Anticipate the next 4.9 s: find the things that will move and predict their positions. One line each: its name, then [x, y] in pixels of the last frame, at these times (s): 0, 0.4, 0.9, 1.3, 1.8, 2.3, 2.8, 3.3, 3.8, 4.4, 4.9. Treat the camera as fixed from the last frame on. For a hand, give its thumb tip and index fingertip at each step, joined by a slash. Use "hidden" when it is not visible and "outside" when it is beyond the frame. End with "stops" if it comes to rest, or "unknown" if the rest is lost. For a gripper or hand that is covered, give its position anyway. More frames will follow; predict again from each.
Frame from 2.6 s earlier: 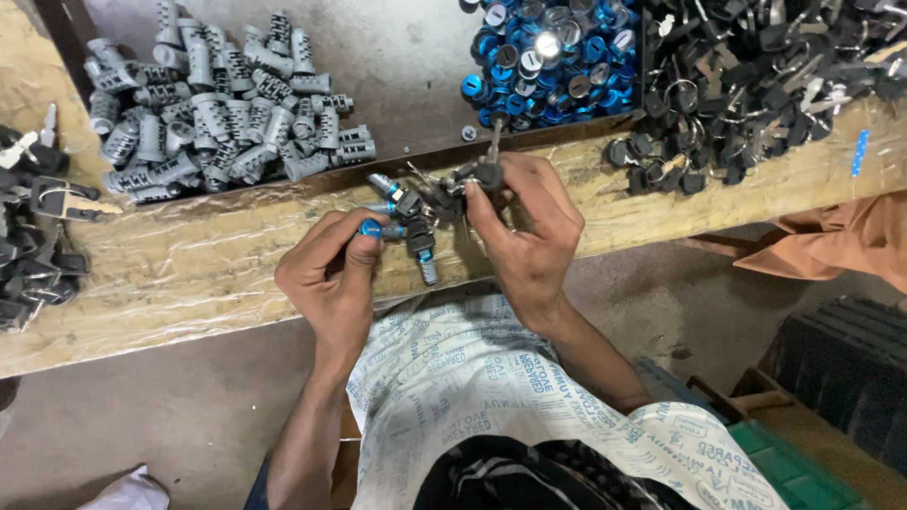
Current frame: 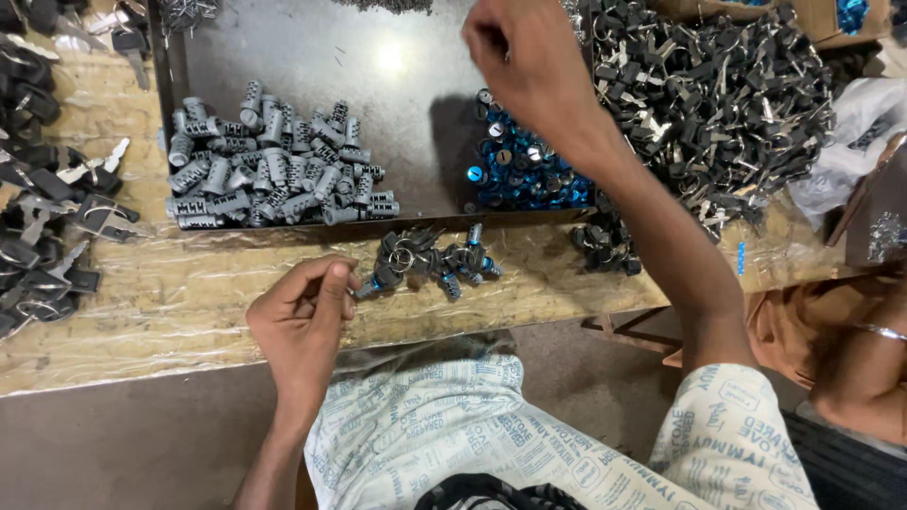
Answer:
tiny metal lock shutter: hidden [392, 273] [368, 272] [352, 271] [428, 292] [429, 298] hidden hidden hidden hidden hidden
left hand: [346, 269]/[354, 264] [388, 281]/[399, 282] [341, 263]/[349, 258] [342, 271]/[352, 276] [416, 292]/[416, 290] [423, 297]/[415, 297] [364, 277]/[369, 282] [361, 278]/[366, 281] [343, 265]/[352, 271] stops
right hand: [442, 66]/[450, 78] [405, 279]/[397, 268] [374, 10]/outside [391, 59]/[397, 59] [443, 285]/[446, 278] [437, 299]/[447, 290] [386, 96]/[379, 87] [354, 55]/[340, 49] [319, 48]/[306, 53] [299, 58]/[308, 44] [324, 16]/[323, 10]

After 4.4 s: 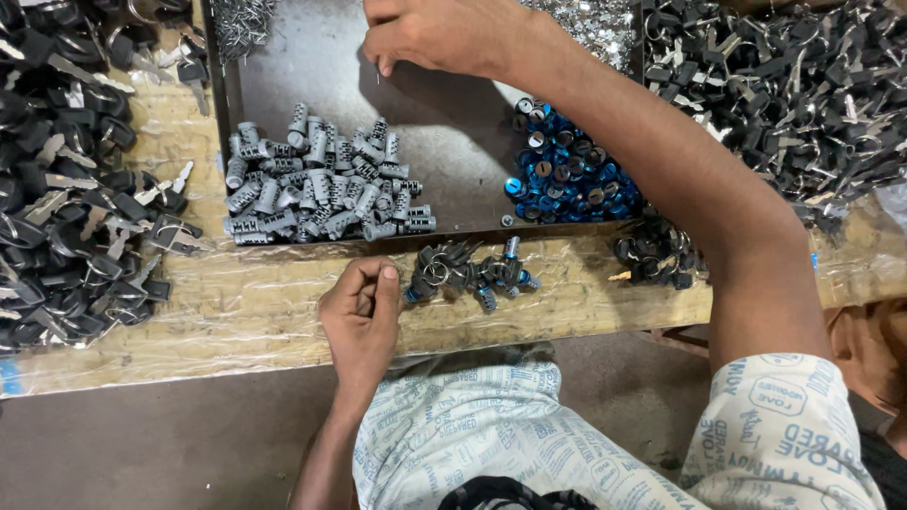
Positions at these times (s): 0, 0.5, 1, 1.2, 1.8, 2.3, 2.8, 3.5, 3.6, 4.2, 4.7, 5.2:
grey lock cylinder: hidden hidden hidden hidden hidden hidden hidden [499, 222] [496, 291] [484, 320] [476, 319] [474, 318]
tiny metal lock shutter: hidden hidden hidden hidden [453, 311] [450, 315] [443, 312] [456, 317] [458, 318] [471, 323] hidden hidden
left hand: [391, 271]/[397, 276] [385, 269]/[392, 274] [382, 269]/[390, 274] [381, 278]/[391, 284] [441, 310]/[451, 306] [433, 313]/[445, 310] [433, 307]/[441, 306] [404, 291]/[421, 303] [434, 303]/[452, 315] [458, 317]/[466, 333] [459, 317]/[453, 324] [460, 314]/[452, 310]
right hand: [343, 75]/[351, 61] [367, 32]/[366, 26] [354, 50]/[368, 36] [435, 241]/[449, 230] [463, 324]/[476, 313] [457, 318]/[471, 303] [455, 308]/[449, 299] [497, 244]/[489, 212] [499, 294]/[502, 262] [484, 335]/[486, 301] [476, 327]/[485, 301] [475, 327]/[477, 300]

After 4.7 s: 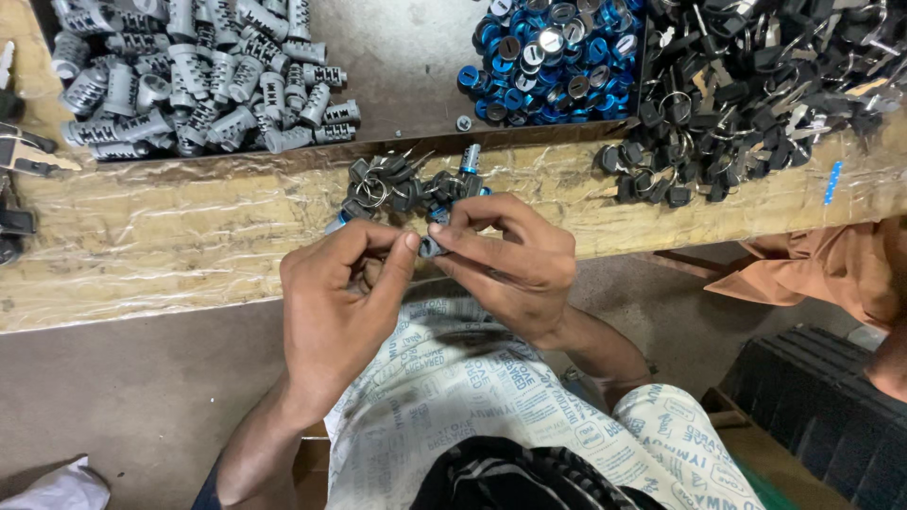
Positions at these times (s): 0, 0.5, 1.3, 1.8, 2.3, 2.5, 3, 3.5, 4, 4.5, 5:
bunch of black-headed keys on rings: [408, 190] [408, 190] [408, 190] [408, 190] [408, 190] [408, 190] [408, 190] [408, 190] [443, 206] [451, 213] [439, 212]
grey lock cylinder: [431, 245] [428, 243] [304, 229] [333, 224] [328, 247] [406, 287] [423, 326] [248, 261] [255, 244] [364, 244] [354, 228]
blue lock cap: hidden hidden hidden [422, 5] [406, 129] [412, 272] [329, 264] [247, 255] [256, 239] [365, 239] [357, 224]
left hand: [410, 242]/[404, 251] [412, 239]/[403, 235] [286, 225]/[285, 221] [322, 220]/[316, 205] [321, 238]/[321, 231] [399, 285]/[391, 278] [428, 306]/[432, 281] [248, 254]/[264, 235] [251, 238]/[267, 223] [363, 241]/[378, 221] [368, 228]/[369, 219]
right hand: [433, 254]/[439, 223] [431, 254]/[429, 223] outside [459, 10]/outside [433, 155]/[427, 136] [426, 286]/[421, 261] [423, 336]/[430, 297] [369, 244]/[385, 232] [413, 233]/[418, 222] [464, 230]/[463, 217] [403, 231]/[406, 209]

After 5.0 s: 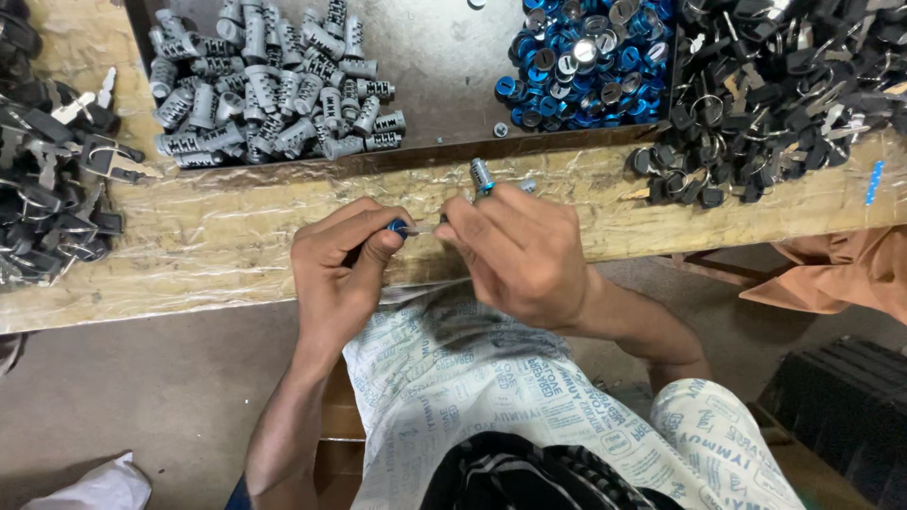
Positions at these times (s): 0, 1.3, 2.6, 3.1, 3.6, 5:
bunch of black-headed keys on rings: [479, 213] [464, 236] [444, 195] stops
left hand: [408, 230]/[409, 222] [436, 246]/[447, 213] [339, 211]/[334, 198] [300, 200]/[302, 187] [289, 186]/[301, 180] [303, 207]/[312, 202]
right hand: [443, 232]/[447, 211] [524, 152]/[478, 139] outside unknown

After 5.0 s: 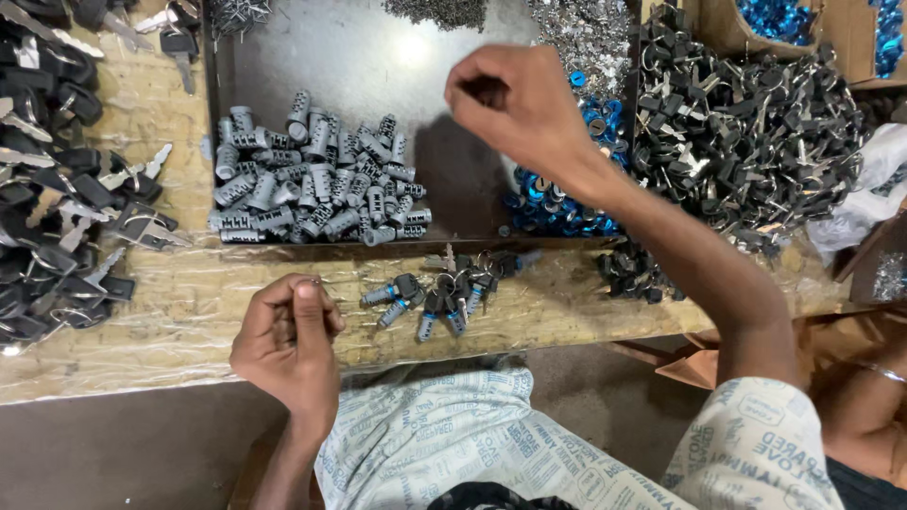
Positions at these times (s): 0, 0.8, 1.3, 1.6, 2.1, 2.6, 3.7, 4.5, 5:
tiny metal lock shutter: [315, 280] [466, 333] [447, 320] hidden hidden hidden [434, 341] hidden hidden
left hand: [309, 283]/[317, 278] [454, 333]/[455, 335] [439, 325]/[436, 324] [353, 286]/[357, 286] [354, 288]/[358, 288] [329, 283]/[340, 290] [418, 340]/[430, 337] [392, 329]/[399, 329] [359, 302]/[371, 304]
right hand: [451, 100]/[449, 96] [483, 331]/[474, 336] [469, 313]/[465, 304] [422, 112]/[422, 110] [357, 59]/[372, 60] [351, 97]/[372, 94] [437, 345]/[452, 336] [467, 267]/[462, 260] [483, 205]/[465, 168]

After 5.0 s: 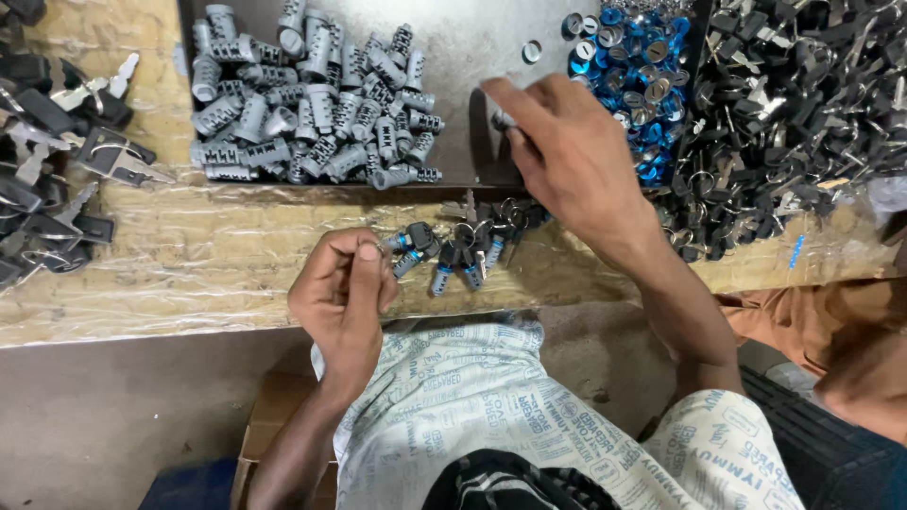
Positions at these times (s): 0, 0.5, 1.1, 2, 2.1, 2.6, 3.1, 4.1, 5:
grey lock cylinder: [503, 120] [499, 268] [484, 280] [452, 294] [433, 280] [361, 251] [364, 248] hidden [447, 268]
blue lock cap: hidden hidden hidden hidden hidden [494, 69] [488, 82] hidden [450, 263]
left hand: [367, 247]/[380, 250] [476, 272]/[494, 287] [468, 276]/[472, 286] [449, 291]/[446, 284] [429, 282]/[418, 263] [351, 244]/[347, 233] [354, 243]/[351, 231] [490, 346]/[499, 341] [452, 265]/[461, 253]
right hand: [509, 141]/[493, 95] [503, 270]/[508, 248] [498, 275]/[481, 262] [469, 305]/[457, 272] [472, 290]/[453, 264] [512, 96]/[502, 68] [487, 93]/[507, 77] [471, 354]/[491, 339] [492, 268]/[492, 250]

